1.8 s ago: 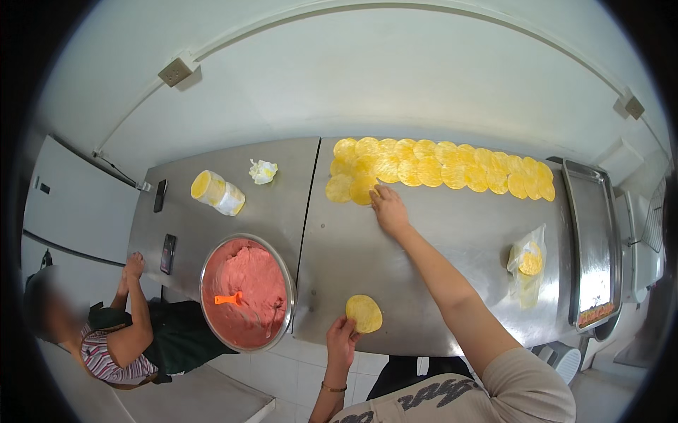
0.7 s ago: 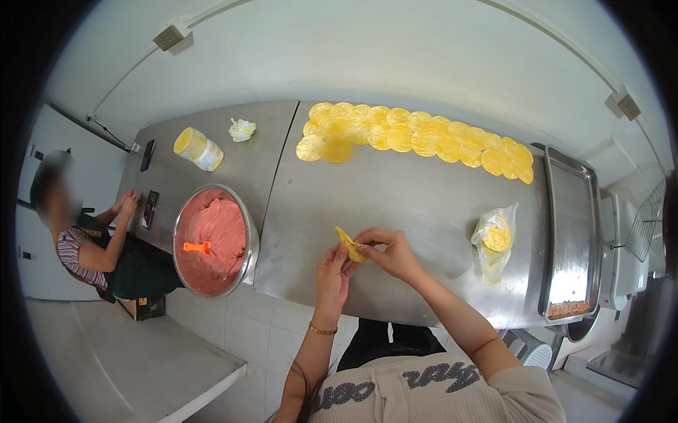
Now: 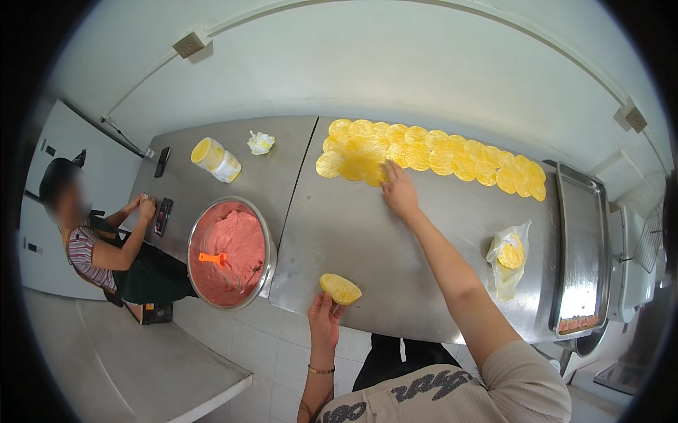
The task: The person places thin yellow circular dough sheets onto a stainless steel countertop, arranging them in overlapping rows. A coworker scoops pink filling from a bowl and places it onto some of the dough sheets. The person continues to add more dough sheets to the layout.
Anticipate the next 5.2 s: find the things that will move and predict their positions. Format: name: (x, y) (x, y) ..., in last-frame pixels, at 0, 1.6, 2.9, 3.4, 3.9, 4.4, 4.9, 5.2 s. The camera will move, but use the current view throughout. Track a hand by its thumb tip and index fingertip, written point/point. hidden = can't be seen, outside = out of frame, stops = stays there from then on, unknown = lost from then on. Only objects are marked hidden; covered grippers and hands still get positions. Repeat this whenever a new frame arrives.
small stack of yellow dough sheets: (340, 288) (364, 265) (386, 254) (407, 235) (392, 245) (399, 251) (425, 242) (428, 239)
left hand: (325, 294)/(330, 286) (350, 267)/(355, 262) (369, 255)/(373, 252) (393, 237)/(396, 235) (372, 247)/(377, 244) (379, 251)/(385, 248) (407, 242)/(412, 243) (401, 243)/(407, 241)
right hand: (383, 181)/(385, 164) (382, 229)/(383, 221) (418, 202)/(422, 190) (415, 234)/(409, 233) (463, 182)/(466, 177) (451, 203)/(454, 194) (424, 245)/(423, 243) (482, 193)/(474, 188)

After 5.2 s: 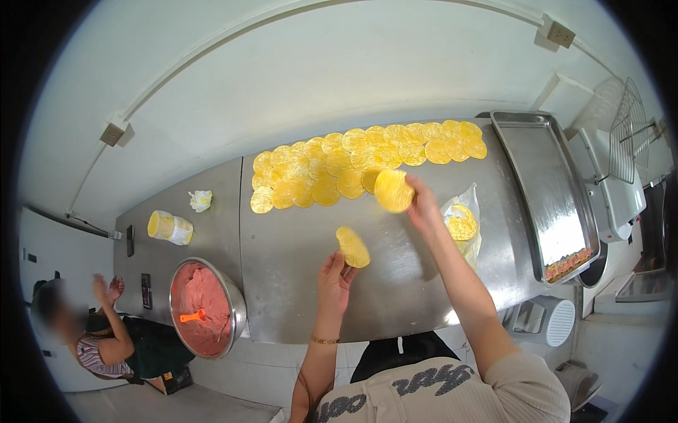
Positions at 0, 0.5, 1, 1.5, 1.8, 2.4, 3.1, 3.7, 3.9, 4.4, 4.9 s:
small stack of yellow dough sheets: (353, 246) (350, 265) (356, 246) (357, 243) (371, 246) (447, 157) (441, 172) (448, 172) stops
round yellow dough sheet: (393, 190) (401, 175) stops
left hand: (338, 255)/(343, 251) (338, 265)/(343, 262) (352, 248)/(358, 246) (341, 250)/(349, 246) (352, 250)/(361, 247) (455, 246)/(453, 236) (457, 249)/(447, 221) (457, 243)/(452, 240) (454, 240)/(444, 239) (461, 249)/(452, 243) (454, 242)/(448, 240)
right hand: (410, 176)/(401, 174) (403, 194)/(403, 181) (362, 251)/(362, 245) (434, 155)/(428, 155) (416, 196)/(416, 191) (454, 149)/(453, 147) (450, 193)/(447, 180) (465, 249)/(463, 238) (465, 238)/(461, 233) (469, 242)/(463, 242) (474, 230)/(466, 230)

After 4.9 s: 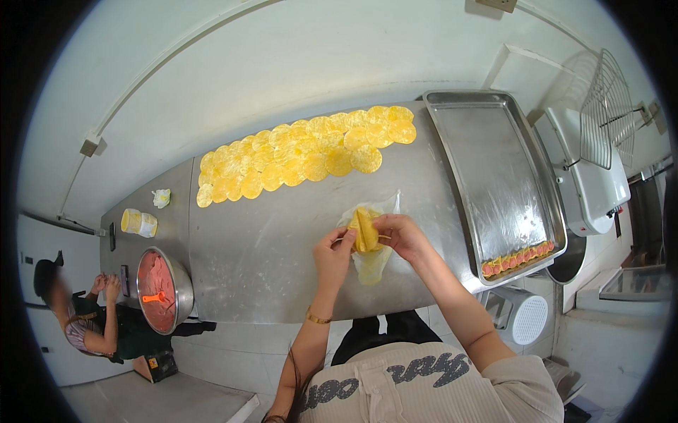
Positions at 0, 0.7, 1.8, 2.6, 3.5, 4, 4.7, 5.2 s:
small stack of yellow dough sheets: (362, 231) (340, 248) (273, 258) (223, 288) (211, 261) (211, 275) (213, 254) (212, 265)
round yellow dough sheet: hidden hidden (274, 242) (212, 209) (198, 218) (215, 210) (209, 214) (209, 214)
left hand: (353, 231)/(352, 229) (326, 250)/(331, 247) (259, 265)/(264, 259) (214, 292)/(219, 289) (202, 265)/(208, 261) (202, 278)/(207, 274) (204, 259)/(210, 257) (202, 270)/(208, 268)
right hand: (381, 219)/(374, 219) (402, 165)/(403, 157) (290, 225)/(284, 226) (227, 225)/(222, 214) (219, 248)/(213, 242) (228, 221)/(224, 215) (211, 246)/(213, 246) (234, 208)/(234, 197)

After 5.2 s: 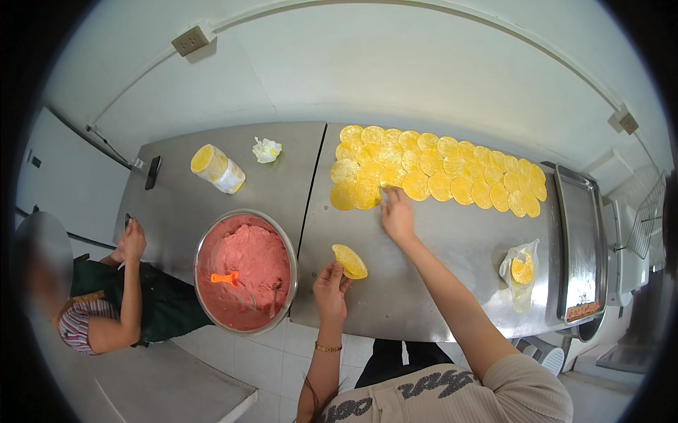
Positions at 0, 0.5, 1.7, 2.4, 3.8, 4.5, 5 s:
small stack of yellow dough sheets: (350, 261) (359, 262) (392, 239) (444, 208) (420, 210) stops
small stack of yellow dough sheets: hidden hidden hidden hidden hidden (515, 265) (552, 263)
left hand: (336, 264)/(340, 263) (345, 264)/(351, 263) (372, 239)/(378, 238) (400, 238)/(396, 221) (389, 237)/(386, 216) (504, 273)/(497, 259) (552, 275)/(546, 265)
right hand: (382, 201)/(384, 188) (372, 220)/(373, 206) (395, 235)/(392, 227) (451, 204)/(448, 201) (487, 255)/(490, 240) (518, 279)/(519, 275) (554, 270)/(551, 268)

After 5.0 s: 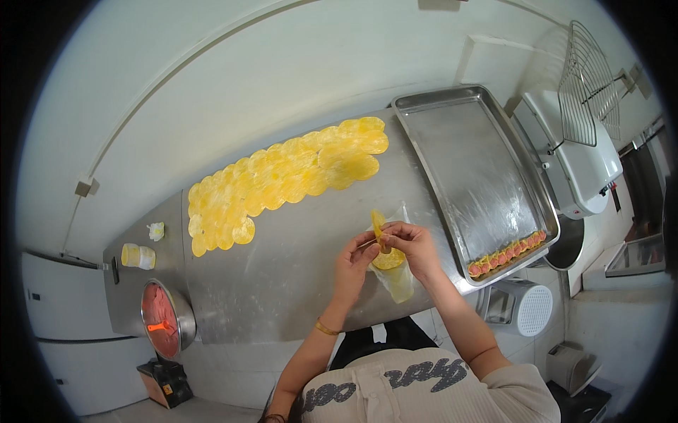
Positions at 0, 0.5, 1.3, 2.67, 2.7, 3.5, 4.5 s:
small stack of yellow dough sheets: (378, 229) (329, 252) (248, 304) (251, 294) (250, 295) (263, 280) (269, 282)
left hand: (378, 246)/(375, 234) (326, 262)/(325, 255) (238, 311)/(242, 308) (242, 297)/(246, 293) (241, 299)/(245, 296) (255, 283)/(261, 280) (256, 286)/(263, 284)
right hand: (385, 237)/(383, 235) (339, 256)/(336, 255) (278, 226)/(275, 215) (285, 210)/(286, 209) (289, 205)/(290, 203) (267, 279)/(267, 271) (329, 191)/(336, 184)

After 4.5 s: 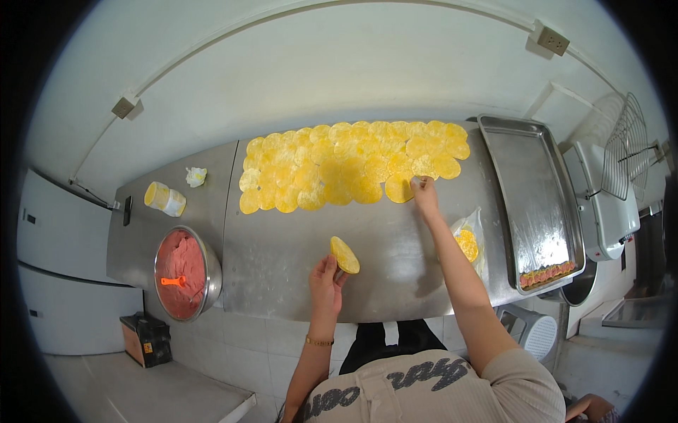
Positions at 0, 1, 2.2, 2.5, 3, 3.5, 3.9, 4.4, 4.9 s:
small stack of yellow dough sheets: (344, 255) (349, 256) (387, 245) (398, 240) (398, 235) (387, 248) (400, 244) (420, 227) (419, 228)
round yellow dough sheet: hidden hidden hidden hidden (419, 215) (449, 188) stops
left hand: (330, 256)/(336, 256) (335, 257)/(341, 256) (374, 244)/(379, 243) (389, 238)/(393, 237) (384, 238)/(389, 238) (376, 247)/(381, 246) (389, 240)/(395, 239) (411, 227)/(415, 228) (402, 231)/(408, 228)
right hand: (412, 180)/(417, 176) (384, 208)/(388, 203) (402, 234)/(402, 227) (403, 238)/(404, 233) (432, 206)/(425, 203) (458, 198)/(464, 185) (450, 206)/(448, 194) (424, 236)/(425, 226) (483, 164)/(475, 160)

